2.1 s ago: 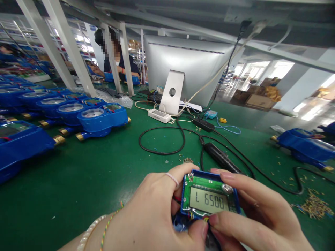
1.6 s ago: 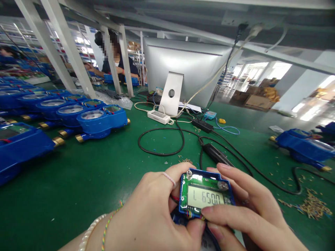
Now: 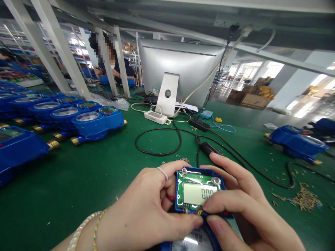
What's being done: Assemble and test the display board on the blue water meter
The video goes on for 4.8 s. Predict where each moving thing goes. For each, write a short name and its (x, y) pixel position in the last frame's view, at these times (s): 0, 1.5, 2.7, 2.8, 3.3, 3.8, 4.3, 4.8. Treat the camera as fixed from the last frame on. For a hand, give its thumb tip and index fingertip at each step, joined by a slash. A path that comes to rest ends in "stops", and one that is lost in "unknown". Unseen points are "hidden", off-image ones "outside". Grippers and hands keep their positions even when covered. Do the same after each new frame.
LCD display board in blue casing: (200, 192) (210, 198) (208, 192) (209, 190) (215, 183) (213, 183) stops
left hand: (203, 225)/(204, 188) (206, 223)/(198, 162) (198, 215)/(204, 176) (191, 208)/(204, 174) (203, 209)/(198, 196) (205, 206)/(208, 211) (206, 226)/(191, 213) (195, 203)/(198, 207)
right hand: (213, 212)/(206, 214) (196, 225)/(199, 172) (195, 195)/(199, 169) (197, 189)/(202, 167) (200, 180)/(204, 163) (200, 179)/(203, 165) (198, 180)/(203, 164) (199, 180)/(200, 169)

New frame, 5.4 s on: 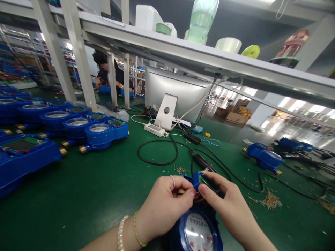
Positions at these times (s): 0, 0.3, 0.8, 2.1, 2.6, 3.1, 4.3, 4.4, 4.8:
left hand: (195, 192)/(197, 199) (194, 188)/(190, 193) (199, 199)/(195, 196) (198, 200)/(192, 196) (196, 202)/(188, 179) (198, 200)/(186, 195) (191, 187)/(185, 183) (189, 192)/(185, 181) (191, 188)/(183, 182)
right hand: (197, 183)/(198, 174) (197, 183)/(197, 173) (198, 183)/(199, 173) (200, 186)/(200, 171) (200, 188)/(201, 172) (199, 187)/(199, 172) (191, 194)/(190, 173) (192, 194)/(191, 174) (193, 196)/(192, 175)

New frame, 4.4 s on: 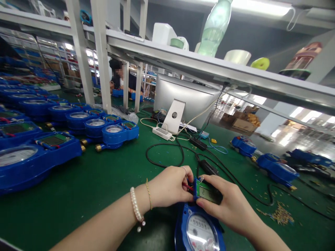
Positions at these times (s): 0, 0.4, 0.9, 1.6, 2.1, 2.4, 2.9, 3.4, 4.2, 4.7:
LCD display board in blue casing: (208, 191) (210, 194) (210, 192) (210, 193) (209, 195) (210, 193) (209, 193) (207, 196) (207, 197) (208, 198)
left hand: (197, 196)/(193, 185) (198, 193)/(191, 186) (198, 198)/(189, 198) (198, 198)/(190, 197) (198, 198)/(190, 198) (198, 197)/(190, 200) (200, 195)/(193, 198) (190, 192)/(192, 185) (189, 191)/(195, 193) (197, 201)/(202, 184)
right hand: (199, 198)/(198, 179) (201, 200)/(199, 180) (201, 199)/(200, 180) (201, 197)/(200, 179) (201, 201)/(201, 180) (202, 199)/(201, 179) (202, 200)/(201, 179) (199, 203)/(198, 181) (198, 205)/(195, 182) (198, 210)/(197, 176)

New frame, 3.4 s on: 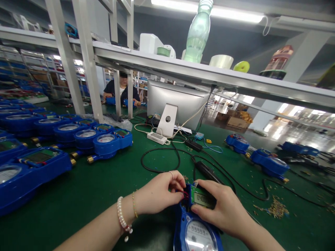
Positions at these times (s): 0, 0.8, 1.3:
left hand: (185, 197)/(187, 189) (183, 195)/(189, 196) (193, 205)/(196, 187)
right hand: (195, 206)/(193, 184) (193, 208)/(190, 186) (193, 214)/(192, 179)

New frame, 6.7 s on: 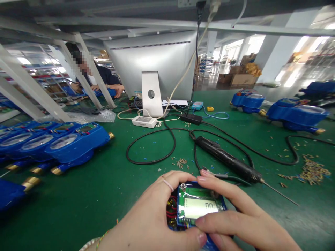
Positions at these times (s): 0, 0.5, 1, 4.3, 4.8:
left hand: (204, 239)/(202, 179) (207, 237)/(201, 180) (205, 234)/(201, 179) (189, 222)/(192, 176) (189, 226)/(195, 178)

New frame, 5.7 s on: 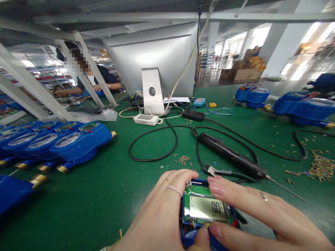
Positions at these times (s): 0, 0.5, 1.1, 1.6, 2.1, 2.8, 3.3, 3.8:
LCD display board in blue casing: (208, 206) (205, 205) (206, 204) (204, 205) (202, 206) stops
left hand: (196, 226)/(199, 176) (197, 222)/(196, 175) (195, 223)/(201, 177) (200, 221)/(203, 179) (196, 222)/(202, 186) (195, 221)/(197, 177) (193, 223)/(199, 181) (182, 227)/(197, 177)
right hand: (220, 227)/(213, 190) (225, 228)/(210, 234) (208, 216)/(196, 180) (208, 222)/(195, 180) (207, 221)/(194, 182) (215, 225)/(206, 214) (216, 224)/(196, 221) (217, 228)/(198, 225)

